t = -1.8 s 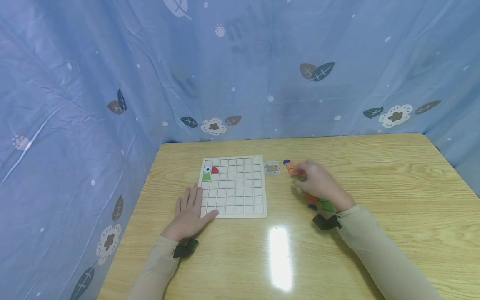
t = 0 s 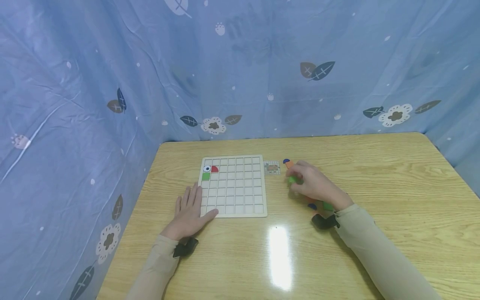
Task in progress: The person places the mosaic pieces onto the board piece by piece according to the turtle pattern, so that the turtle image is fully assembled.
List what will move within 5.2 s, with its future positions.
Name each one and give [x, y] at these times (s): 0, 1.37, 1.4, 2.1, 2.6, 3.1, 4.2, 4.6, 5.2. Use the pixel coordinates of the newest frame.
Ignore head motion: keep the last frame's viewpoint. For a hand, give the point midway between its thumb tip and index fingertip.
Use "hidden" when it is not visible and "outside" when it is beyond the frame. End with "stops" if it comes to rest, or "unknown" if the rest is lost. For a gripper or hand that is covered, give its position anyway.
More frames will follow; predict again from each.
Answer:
green square tile: [293, 181] [266, 178] [264, 178] [239, 174] [224, 169] [215, 172] [213, 175] stops
right hand: [292, 183] [265, 179] [263, 179] [237, 175] [221, 172] [212, 174] [211, 176] [212, 177] [219, 175]

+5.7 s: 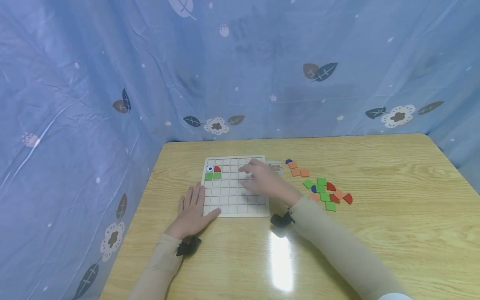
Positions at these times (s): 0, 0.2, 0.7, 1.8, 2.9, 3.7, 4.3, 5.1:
right hand: [242, 177] [251, 180] [274, 184] [304, 175] [305, 185] [307, 187] [307, 186] [304, 182]

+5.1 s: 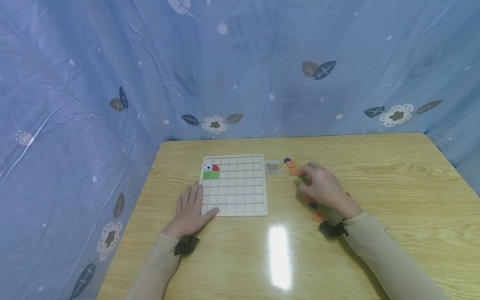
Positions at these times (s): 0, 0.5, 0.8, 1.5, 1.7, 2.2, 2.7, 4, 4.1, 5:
green square tile: [302, 178] [296, 178] [286, 179] [252, 180] [245, 179] [223, 178] [213, 178] stops
right hand: [302, 181] [296, 181] [285, 183] [252, 182] [243, 181] [220, 181] [211, 181] [215, 184] [217, 184] [238, 186]

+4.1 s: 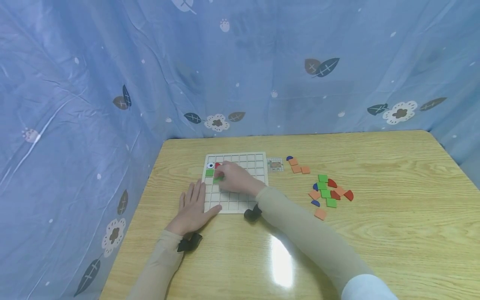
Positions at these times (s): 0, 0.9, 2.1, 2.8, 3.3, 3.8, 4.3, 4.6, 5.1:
green square tile: [323, 178] [323, 178] [323, 178] [323, 178] [322, 178] [322, 178] [322, 177] [320, 174] [317, 170]
right hand: [219, 182] [240, 184] [298, 171] [324, 172] [322, 177] [321, 179] [320, 180] [319, 177] [317, 171]

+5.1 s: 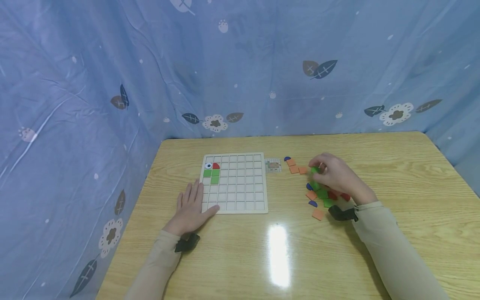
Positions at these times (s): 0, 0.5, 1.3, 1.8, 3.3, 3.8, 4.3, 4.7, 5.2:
green square tile: [314, 171] [308, 169] [296, 175] [283, 182] [222, 180] [212, 183] [211, 187] stops
right hand: [314, 172] [307, 172] [295, 178] [284, 184] [221, 183] [209, 186] [209, 189] stops

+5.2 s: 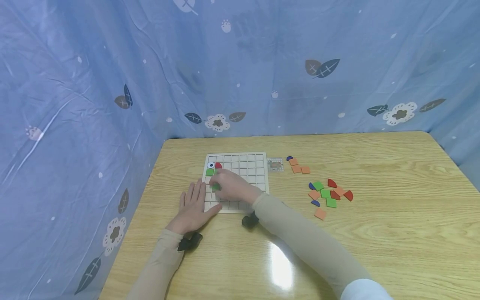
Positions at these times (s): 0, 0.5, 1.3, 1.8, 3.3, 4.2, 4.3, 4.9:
right hand: [214, 190] [219, 194] [245, 198] [259, 202] [318, 177] [317, 189] stops

